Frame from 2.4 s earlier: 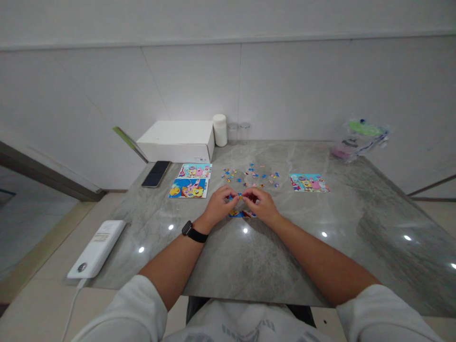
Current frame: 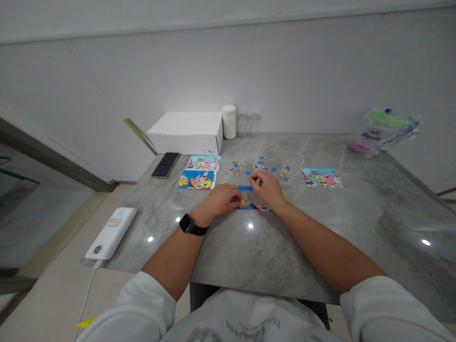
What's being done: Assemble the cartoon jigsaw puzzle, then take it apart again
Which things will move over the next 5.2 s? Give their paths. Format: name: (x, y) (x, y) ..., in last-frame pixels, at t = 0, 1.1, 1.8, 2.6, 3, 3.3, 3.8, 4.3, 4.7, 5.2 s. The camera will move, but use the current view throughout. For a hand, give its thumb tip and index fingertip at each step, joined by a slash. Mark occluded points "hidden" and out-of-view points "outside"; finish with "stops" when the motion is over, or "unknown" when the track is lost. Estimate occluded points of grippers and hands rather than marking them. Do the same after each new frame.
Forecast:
yellow patterned jigsaw piece: hidden hidden (236, 171) (250, 181) (249, 193) (250, 190) (247, 198) stops
left hand: (239, 204)/(241, 202) (229, 176)/(232, 170) (225, 174)/(227, 167) (232, 177)/(234, 171) (240, 192)/(241, 190) (243, 203)/(244, 194) (245, 209)/(241, 202) stops
right hand: (252, 180)/(250, 182) (249, 176)/(248, 176) (240, 173)/(238, 171) (250, 183)/(250, 179) (252, 192)/(252, 192) (250, 192)/(249, 192) (251, 199)/(249, 200) stops

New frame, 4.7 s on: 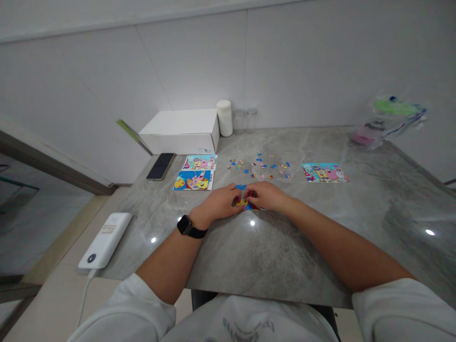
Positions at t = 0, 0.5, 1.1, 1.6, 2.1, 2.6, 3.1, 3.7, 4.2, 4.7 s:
left hand: (244, 208)/(240, 203) (244, 208)/(240, 203) (244, 207)/(240, 201) (243, 207)/(240, 203) (242, 204)/(240, 203) (234, 183)/(233, 180) (228, 177)/(228, 171) (230, 177)/(231, 173) stops
right hand: (248, 199)/(246, 200) (248, 200)/(246, 200) (247, 202)/(245, 201) (249, 199)/(246, 199) (248, 202)/(245, 202) (260, 176)/(257, 176) (279, 178)/(280, 180) (286, 175)/(283, 177) (300, 174)/(296, 164) (286, 180)/(283, 177)

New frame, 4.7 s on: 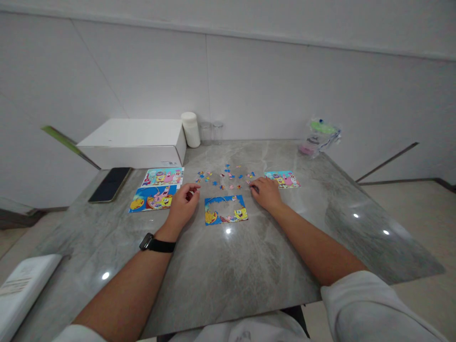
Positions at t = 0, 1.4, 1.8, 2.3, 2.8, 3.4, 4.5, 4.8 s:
multicolored jigsaw piece: hidden (240, 194) (242, 194) (243, 193) (242, 193) (240, 193) (241, 205) (239, 206)
left hand: (198, 192)/(200, 188) (203, 196)/(206, 192) (209, 201)/(212, 199) (208, 210)/(210, 198) (205, 210)/(208, 199) (206, 208)/(210, 201) (244, 238)/(249, 230) (245, 240)/(249, 231)
right hand: (252, 189)/(250, 187) (244, 194)/(242, 193) (246, 192)/(243, 192) (244, 193)/(244, 192) (243, 193)/(243, 193) (241, 194)/(242, 193) (242, 207)/(240, 206) (241, 208)/(239, 208)

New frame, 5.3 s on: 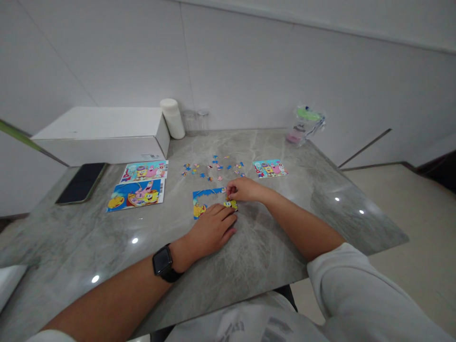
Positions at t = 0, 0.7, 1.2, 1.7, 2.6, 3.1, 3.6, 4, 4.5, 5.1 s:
left hand: (235, 230)/(238, 222) (236, 231)/(239, 222) (236, 231)/(239, 222) (236, 232)/(238, 222) (236, 233)/(238, 222) (236, 232)/(237, 222) (236, 233)/(238, 222) (236, 233)/(237, 220) (236, 232)/(237, 220) (243, 248)/(243, 241)
right hand: (230, 199)/(228, 198) (228, 188)/(223, 187) (230, 190)/(226, 188) (230, 195)/(228, 194) (231, 198)/(229, 199) (230, 197)/(229, 198) (233, 196)/(231, 196) (232, 185)/(230, 186) (236, 171)/(234, 172) (234, 172)/(234, 173)

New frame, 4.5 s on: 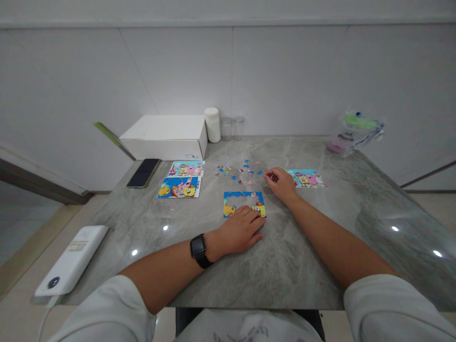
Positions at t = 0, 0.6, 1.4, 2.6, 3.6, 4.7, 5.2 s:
pink patterned jigsaw piece: hidden hidden hidden (241, 187) (236, 205) stops
left hand: (263, 238)/(265, 226) (271, 255)/(271, 248) (265, 253)/(264, 252) (265, 253)/(265, 251) (263, 254)/(258, 224) (262, 250)/(256, 223) (262, 249)/(255, 224)
right hand: (267, 177)/(265, 178) (266, 178)/(264, 178) (264, 176)/(261, 177) (243, 186)/(242, 185) (241, 208)/(238, 208) stops

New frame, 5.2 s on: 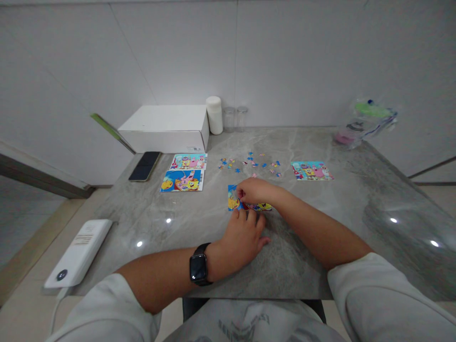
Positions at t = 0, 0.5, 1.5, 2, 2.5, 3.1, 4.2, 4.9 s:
left hand: (268, 241)/(261, 217) (267, 238)/(261, 216) (251, 204)/(244, 201) (224, 160)/(225, 153) (230, 164)/(230, 159) (243, 160)/(240, 157) (262, 161)/(263, 160) (271, 167)/(270, 166)
right hand: (245, 200)/(241, 201) (248, 172)/(248, 174) (273, 170)/(272, 173) (272, 170)/(271, 173) (276, 167)/(273, 170) (280, 164)/(278, 167) (302, 161)/(301, 154) (299, 160)/(298, 154)

